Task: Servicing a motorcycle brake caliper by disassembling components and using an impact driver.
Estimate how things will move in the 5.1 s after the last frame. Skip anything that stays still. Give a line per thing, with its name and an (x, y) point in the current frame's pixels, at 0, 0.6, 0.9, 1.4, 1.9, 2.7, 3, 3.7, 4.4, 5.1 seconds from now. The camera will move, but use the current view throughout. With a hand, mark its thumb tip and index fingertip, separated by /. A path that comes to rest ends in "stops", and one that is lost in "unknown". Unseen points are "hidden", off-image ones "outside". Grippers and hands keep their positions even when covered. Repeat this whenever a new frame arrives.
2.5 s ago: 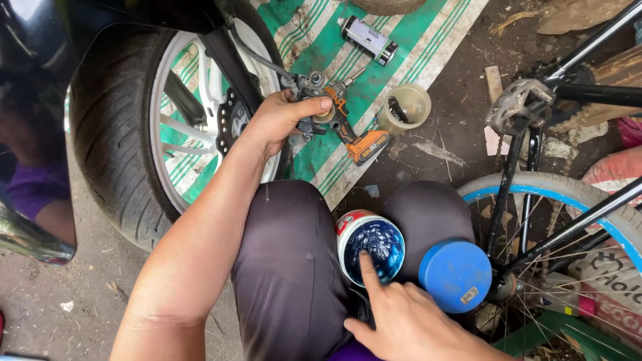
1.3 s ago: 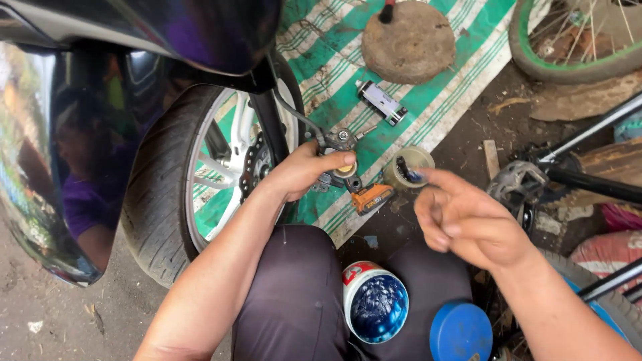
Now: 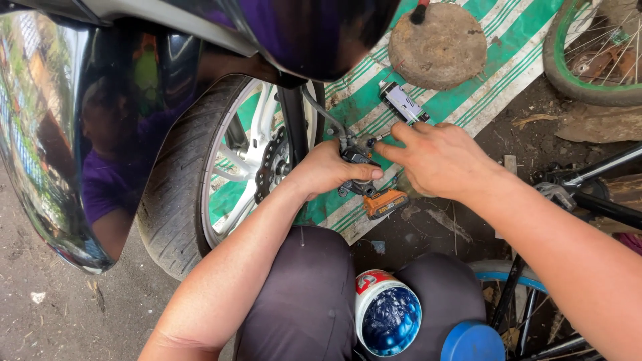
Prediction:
left hand: (396, 176)/(361, 153) (371, 163)/(369, 156) (379, 167)/(368, 158) (377, 168)/(368, 156) (379, 160)/(368, 159) (379, 156)/(357, 152) (377, 159)/(359, 155) (377, 150)/(362, 160) stops
right hand: (410, 157)/(382, 147) outside/(411, 320) outside/(389, 315) outside/(387, 339) (453, 293)/(425, 238) outside/(393, 326) outside/(386, 340) (422, 239)/(393, 199) (412, 208)/(381, 177) (406, 217)/(380, 185)

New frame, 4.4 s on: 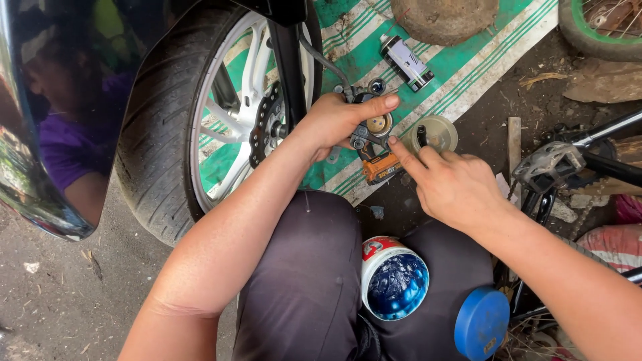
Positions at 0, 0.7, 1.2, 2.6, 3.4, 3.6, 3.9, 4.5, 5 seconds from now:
grey metal brake caliper: (372, 118) (373, 119) (374, 120) (358, 117) (358, 109) stops
left hand: (399, 100)/(369, 117) (398, 102)/(369, 117) (385, 107)/(369, 114) (327, 86)/(364, 100) (315, 70)/(384, 86) (313, 72)/(383, 88) (317, 72)/(382, 87) (324, 75)/(382, 84) (320, 72)/(382, 87)
right hand: (426, 172)/(394, 137) (419, 182)/(392, 146) (463, 193)/(432, 153) (441, 181)/(423, 139) (427, 348)/(420, 328) (464, 316)/(415, 292) (482, 217)/(443, 163) (444, 181)/(413, 143) (444, 186)/(411, 146)

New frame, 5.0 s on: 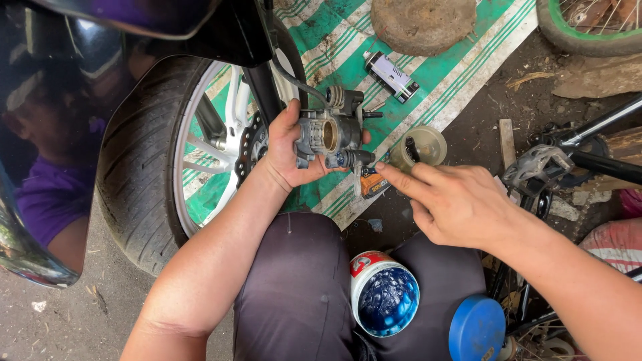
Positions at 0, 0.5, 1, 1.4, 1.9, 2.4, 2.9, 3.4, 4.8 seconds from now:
left hand: (292, 100)/(353, 107) (295, 101)/(354, 108) (288, 97)/(353, 116) (287, 97)/(353, 113) (287, 97)/(352, 114) (296, 105)/(352, 112) (295, 103)/(351, 109) (297, 107)/(349, 112) (293, 105)/(346, 119)
right hand: (420, 197)/(383, 162) (419, 214)/(382, 165) (407, 193)/(372, 173) (409, 211)/(373, 162) (400, 207)/(374, 162) (443, 273)/(407, 239) (421, 360)/(384, 306) (455, 234)/(404, 196) (385, 144)/(364, 121)

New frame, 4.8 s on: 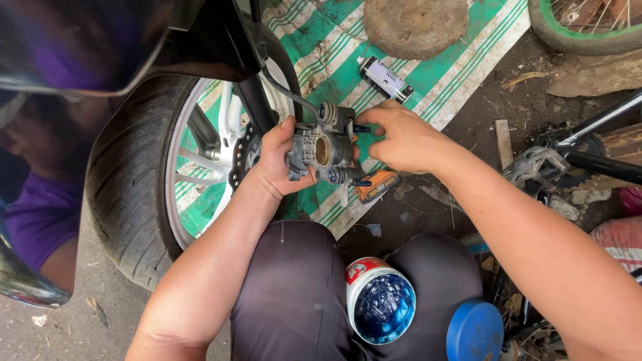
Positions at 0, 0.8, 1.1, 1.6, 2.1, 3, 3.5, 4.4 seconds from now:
left hand: (285, 113)/(340, 124) (280, 113)/(340, 123) (279, 114)/(341, 122) (280, 115)/(341, 125) (277, 116)/(341, 123) stops
right hand: (380, 149)/(358, 126) (388, 150)/(359, 122) (401, 145)/(367, 114) (375, 145)/(360, 129) (406, 162)/(379, 120) (401, 158)/(374, 119) (403, 180)/(380, 123) (410, 190)/(383, 134)

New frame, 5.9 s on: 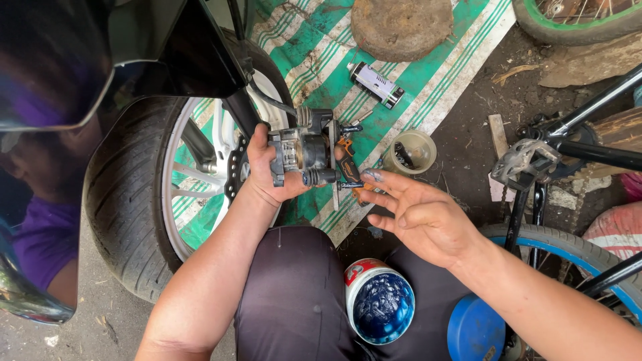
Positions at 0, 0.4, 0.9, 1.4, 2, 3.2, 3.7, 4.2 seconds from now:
grey metal brake caliper: (304, 151) (304, 152) (304, 152) (303, 151) (304, 151) (331, 156) stops
grey caliper bracket with slide pins: (334, 157) (334, 158) (334, 159) (333, 158) (334, 158) (355, 165) (358, 149) (379, 134)
left hand: (251, 121)/(320, 124) (254, 121)/(321, 126) (254, 122)/(320, 127) (252, 120)/(320, 125) (252, 120)/(320, 125) (312, 138)/(340, 140) (314, 140)/(339, 142) (347, 153)/(318, 140)
right hand: (405, 233)/(365, 172) (407, 241)/(366, 185) (405, 237)/(366, 186) (398, 236)/(362, 181) (401, 236)/(364, 179) (373, 149)/(379, 111) (353, 145)/(368, 97) (381, 141)/(395, 104)

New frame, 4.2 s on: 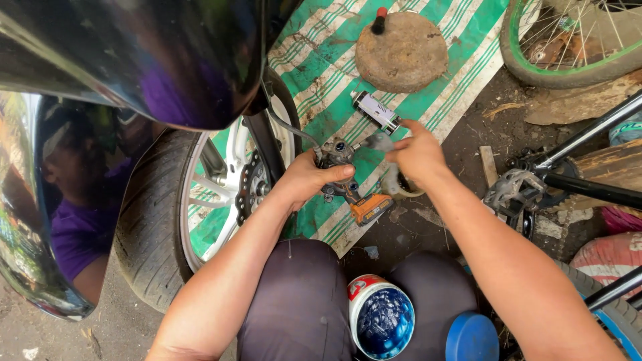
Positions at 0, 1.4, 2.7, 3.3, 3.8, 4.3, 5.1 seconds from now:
grey caliper bracket with slide pins: (384, 152) (384, 149) (373, 151) (370, 156) (359, 161) (340, 176) (315, 176)
left hand: (358, 168)/(328, 154) (354, 161)/(327, 161) (356, 156)/(331, 165) (356, 163)/(330, 163) (350, 165)/(334, 142) (316, 192)/(336, 146) (269, 152)/(335, 141)
right hand: (386, 159)/(400, 126) (390, 142)/(386, 117) (375, 144)/(378, 118) (372, 151)/(379, 123) (369, 167)/(379, 130) (358, 198)/(362, 156) (326, 222)/(369, 155)

